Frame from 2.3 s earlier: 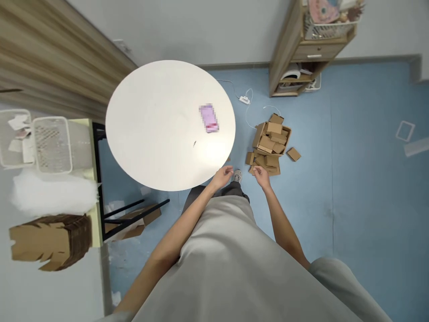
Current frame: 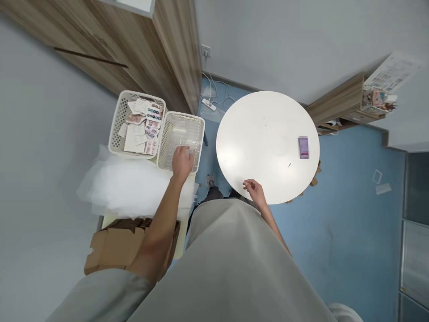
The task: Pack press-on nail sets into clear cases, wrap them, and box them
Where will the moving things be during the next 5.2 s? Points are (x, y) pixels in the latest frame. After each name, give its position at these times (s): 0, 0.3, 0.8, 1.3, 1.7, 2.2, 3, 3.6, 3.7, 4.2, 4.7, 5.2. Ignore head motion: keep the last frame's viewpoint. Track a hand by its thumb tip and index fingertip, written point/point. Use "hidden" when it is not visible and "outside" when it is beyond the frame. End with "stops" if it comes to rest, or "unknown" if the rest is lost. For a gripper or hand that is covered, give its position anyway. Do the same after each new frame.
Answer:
clear plastic hinged case: hidden hidden (194, 145) (195, 144) (208, 150) (250, 181) (264, 176) (272, 183) (274, 182) (270, 175) (269, 172) (287, 176)
left hand: (191, 154)/(191, 147) (192, 147)/(196, 141) (193, 147)/(197, 142) (192, 146)/(196, 141) (202, 149)/(199, 145) (248, 173)/(243, 164) (253, 180)/(246, 165) (254, 186)/(248, 168) (252, 186)/(248, 167) (247, 173)/(244, 172) (249, 171)/(245, 169) (274, 184)/(273, 177)
right hand: (245, 182)/(244, 182) (245, 179)/(244, 179) (243, 178)/(242, 178) (243, 179)/(242, 178) (245, 175)/(243, 174) (241, 187)/(239, 168) (248, 186)/(246, 171) (258, 189)/(252, 175) (264, 184)/(254, 175) (264, 164)/(258, 162) (260, 167)/(253, 167) (260, 165)/(250, 171)

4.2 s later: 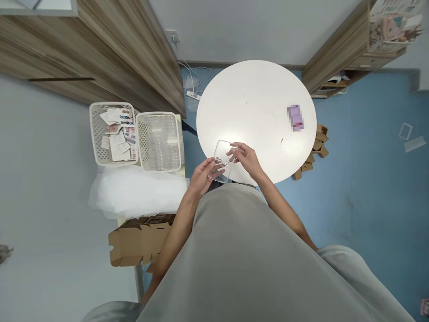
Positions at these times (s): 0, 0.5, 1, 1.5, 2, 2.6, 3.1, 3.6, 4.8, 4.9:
clear plastic hinged case: (223, 160) (223, 157) (241, 158) (235, 159) (226, 158) (224, 159) (221, 149) stops
card of purple press-on nails: hidden hidden hidden hidden hidden hidden (129, 135) (129, 135) (129, 144) (142, 146)
left hand: (215, 161)/(218, 160) (218, 158)/(219, 157) (245, 167)/(246, 159) (241, 163)/(234, 153) (225, 156)/(225, 154) (219, 156)/(220, 156) (192, 156)/(193, 154) (129, 152)/(125, 151) (141, 147)/(126, 135) (153, 151)/(140, 136)
right hand: (230, 148)/(230, 146) (230, 152)/(228, 153) (233, 149)/(226, 157) (238, 147)/(236, 157) (224, 160)/(225, 154) (227, 156)/(228, 158) (223, 147)/(224, 151) (206, 146)/(208, 147) (157, 156)/(163, 156) (160, 155)/(165, 155)

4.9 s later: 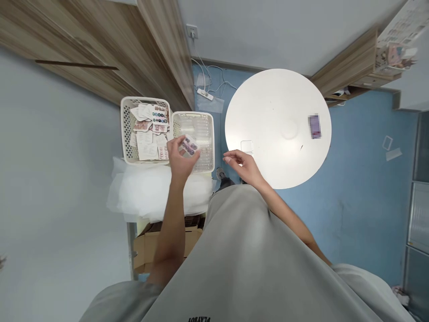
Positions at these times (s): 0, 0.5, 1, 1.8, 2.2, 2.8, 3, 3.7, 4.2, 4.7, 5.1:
clear plastic hinged case: (247, 149) (247, 149) (247, 149) (247, 149) (247, 149) (247, 149) (247, 149) (247, 149) (247, 151) (257, 160) (274, 166)
card of purple press-on nails: (188, 146) (257, 164) (281, 158) (283, 162) (273, 161) (261, 164) (260, 164) (249, 158) (246, 158) (255, 166) (271, 171)
left hand: (198, 151)/(186, 135) (260, 172)/(261, 149) (282, 162)/(274, 165) (284, 166)/(276, 168) (274, 165)/(268, 168) (267, 174)/(262, 172) (263, 171)/(259, 167) (246, 163)/(245, 159) (241, 159)/(238, 154) (253, 163)/(251, 159) (268, 168)/(264, 161)
right hand: (225, 157)/(223, 157) (263, 156)/(262, 159) (287, 159)/(284, 163) (281, 163)/(279, 164) (278, 159)/(275, 163) (256, 162)/(252, 166) (257, 162)/(254, 165) (255, 156)/(254, 158) (253, 157)/(252, 157) (261, 164)/(260, 161) (279, 168)/(275, 164)

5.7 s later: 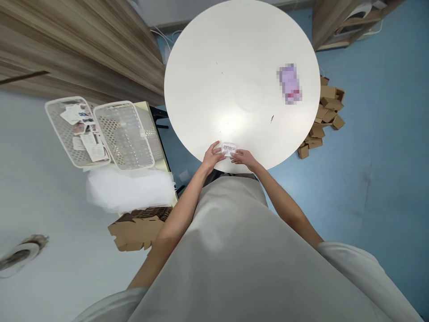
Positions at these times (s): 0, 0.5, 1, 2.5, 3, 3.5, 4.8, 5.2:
clear plastic hinged case: (229, 149) (206, 146) (192, 112) (190, 108) stops
card of purple press-on nails: (229, 149) (207, 146) (193, 112) (190, 108) stops
white foam wrapping sheet: hidden hidden hidden hidden (154, 169) (206, 136) (232, 105) (233, 105)
left hand: (225, 153)/(220, 142) (202, 152)/(197, 145) (152, 180)/(151, 175) unknown
right hand: (229, 153)/(231, 153) (206, 148)/(213, 151) (196, 117)/(198, 116) (145, 187)/(146, 172) (166, 161)/(175, 161) (239, 141)/(236, 138) (251, 155)/(250, 158) (254, 150)/(250, 153)

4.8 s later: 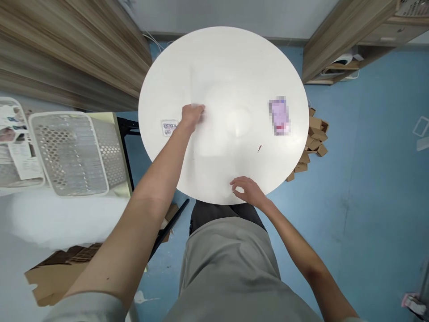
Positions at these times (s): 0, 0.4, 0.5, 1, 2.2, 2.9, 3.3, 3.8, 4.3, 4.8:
clear plastic hinged case: (170, 128) (170, 128) (170, 128) (176, 139) (218, 167) hidden hidden hidden hidden (217, 169)
card of purple press-on nails: (170, 128) (170, 128) (170, 128) (176, 139) (219, 167) hidden hidden hidden hidden hidden
white foam wrapping sheet: (220, 130) (220, 131) (220, 132) (220, 132) (225, 134) (230, 126) (230, 127) (233, 113) (232, 109) (219, 113)
left hand: (207, 104)/(201, 108) (206, 99)/(199, 99) (200, 107)/(192, 100) (185, 146)/(179, 130) (220, 173)/(222, 160) (215, 164)/(214, 165) (222, 167)/(222, 168) (226, 169)/(225, 170) (228, 168)/(228, 169) (211, 167)/(212, 169)
right hand: (234, 190)/(233, 193) (239, 181)/(234, 184) (238, 180)/(233, 182) (241, 179)/(236, 181) (243, 181)/(238, 180) (216, 179)/(208, 177) (226, 145)/(239, 138) (237, 124)/(237, 134) (238, 110)/(238, 119) (213, 105)/(221, 103)

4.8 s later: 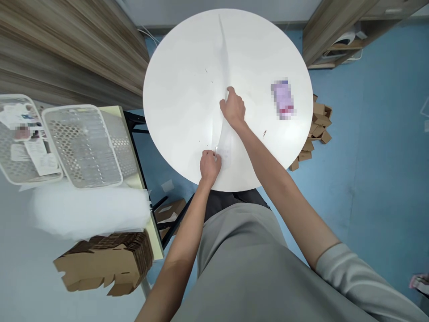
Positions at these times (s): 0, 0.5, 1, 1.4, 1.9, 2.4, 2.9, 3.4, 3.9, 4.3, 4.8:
clear plastic hinged case: (223, 156) (222, 153) (220, 156) (226, 163) (227, 164) hidden hidden hidden hidden hidden hidden
white foam wrapping sheet: (222, 100) (219, 105) (219, 109) (233, 115) (227, 115) (231, 117) (222, 110) (221, 112) (220, 109) (220, 108) (223, 128)
left hand: (217, 155)/(218, 157) (214, 154)/(215, 159) (213, 153)/(213, 156) (221, 154)/(219, 158) (222, 159)/(220, 162) (219, 159)/(217, 155) (225, 160)/(230, 152) (229, 158)/(225, 150) (221, 144)/(219, 146) (227, 150)/(229, 136) (227, 166)/(226, 154)
right hand: (216, 90)/(223, 89) (223, 127)/(229, 118) (224, 151)/(227, 155) (228, 153)/(232, 161) (225, 170)/(227, 152) (237, 167)/(224, 156) (238, 169)/(225, 155) (231, 153)/(230, 152) (231, 142)/(235, 140) (229, 148)/(224, 140) (230, 165)/(229, 156)

